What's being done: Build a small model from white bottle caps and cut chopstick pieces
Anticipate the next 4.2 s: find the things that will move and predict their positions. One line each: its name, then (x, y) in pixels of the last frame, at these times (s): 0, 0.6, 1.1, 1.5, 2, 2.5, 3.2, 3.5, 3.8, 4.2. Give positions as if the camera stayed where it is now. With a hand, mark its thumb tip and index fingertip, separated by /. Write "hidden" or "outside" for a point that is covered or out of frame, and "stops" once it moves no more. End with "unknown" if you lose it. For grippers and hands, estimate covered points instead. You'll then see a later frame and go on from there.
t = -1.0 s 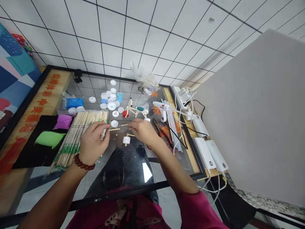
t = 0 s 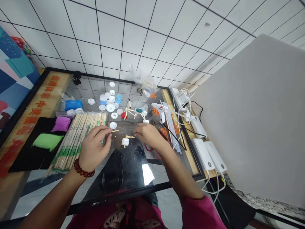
short chopstick piece: (127, 134) (127, 135) (128, 131) (132, 151) (129, 149) stops
left hand: (109, 135)/(113, 132) (109, 135)/(114, 133) (113, 136)/(116, 134) (113, 138)/(117, 137) (117, 141)/(121, 138) (119, 140)/(124, 138) (121, 143)/(127, 138) stops

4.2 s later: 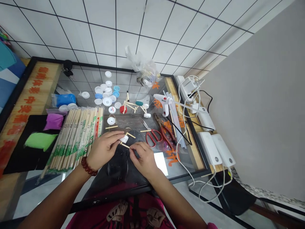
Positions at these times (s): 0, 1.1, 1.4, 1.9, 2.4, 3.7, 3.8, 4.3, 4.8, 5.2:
short chopstick piece: (126, 146) (126, 146) (126, 147) (127, 149) (127, 149) (137, 145) (138, 144) (137, 151) (134, 152) (134, 152)
right hand: (132, 150)/(129, 150) (132, 150)/(129, 148) (132, 150)/(129, 148) (134, 152)/(130, 150) (133, 152)/(131, 150) (135, 149)/(135, 142) (136, 148)/(135, 140) (131, 154)/(136, 152) stops

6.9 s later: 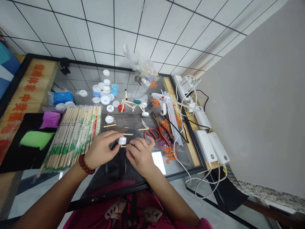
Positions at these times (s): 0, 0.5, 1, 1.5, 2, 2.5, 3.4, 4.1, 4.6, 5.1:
right hand: (127, 148)/(126, 148) (128, 148)/(126, 148) (128, 148)/(125, 147) (128, 148)/(125, 147) (128, 147)/(126, 145) (130, 147)/(128, 146) (129, 147)/(128, 146) (132, 147)/(131, 144) (131, 147)/(130, 147) (130, 152)/(129, 152)

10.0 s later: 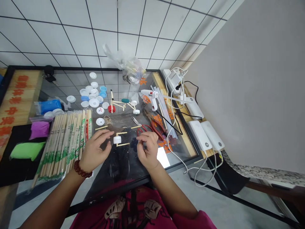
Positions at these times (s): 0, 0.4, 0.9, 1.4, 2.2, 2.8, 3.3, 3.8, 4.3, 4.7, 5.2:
short chopstick piece: (102, 128) (102, 128) (102, 128) (102, 128) (102, 128) (105, 126) (106, 129) (115, 147) (119, 143) (117, 144) (115, 142)
short chopstick piece: (136, 127) (136, 127) (136, 127) (136, 127) (136, 127) (130, 127) (128, 125) (120, 142) (122, 137) (121, 139) (117, 139)
left hand: (108, 141)/(115, 133) (88, 132)/(91, 125) (99, 135)/(103, 135) (99, 137)/(101, 137) (95, 133)/(100, 130) (96, 130)/(101, 128) (102, 134)/(106, 131) (120, 150)/(118, 153) (117, 148)/(118, 145) (115, 147)/(114, 147) (113, 145)/(113, 143)
right hand: (141, 142)/(136, 140) (142, 139)/(138, 136) (145, 137)/(141, 134) (141, 133)/(139, 129) (132, 122)/(134, 121) (131, 129)/(132, 129) (127, 128)/(126, 127) (119, 147)/(118, 139) (122, 140)/(124, 135) (121, 144)/(122, 138) (116, 148)/(116, 145)

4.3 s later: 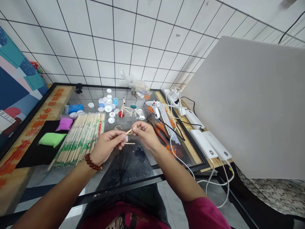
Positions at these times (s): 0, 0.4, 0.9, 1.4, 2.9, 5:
short chopstick piece: (131, 130) (130, 132) (126, 132) (125, 131) (129, 125) (140, 130)
left hand: (127, 136)/(127, 136) (124, 136)/(124, 138) (123, 134)/(123, 135) (122, 132)/(120, 126) (127, 138)/(126, 138) (110, 124)/(108, 124)
right hand: (132, 128)/(132, 128) (130, 132)/(131, 130) (126, 136)/(125, 137) (126, 137)/(126, 140) (130, 129)/(130, 135) (137, 137)/(135, 136)

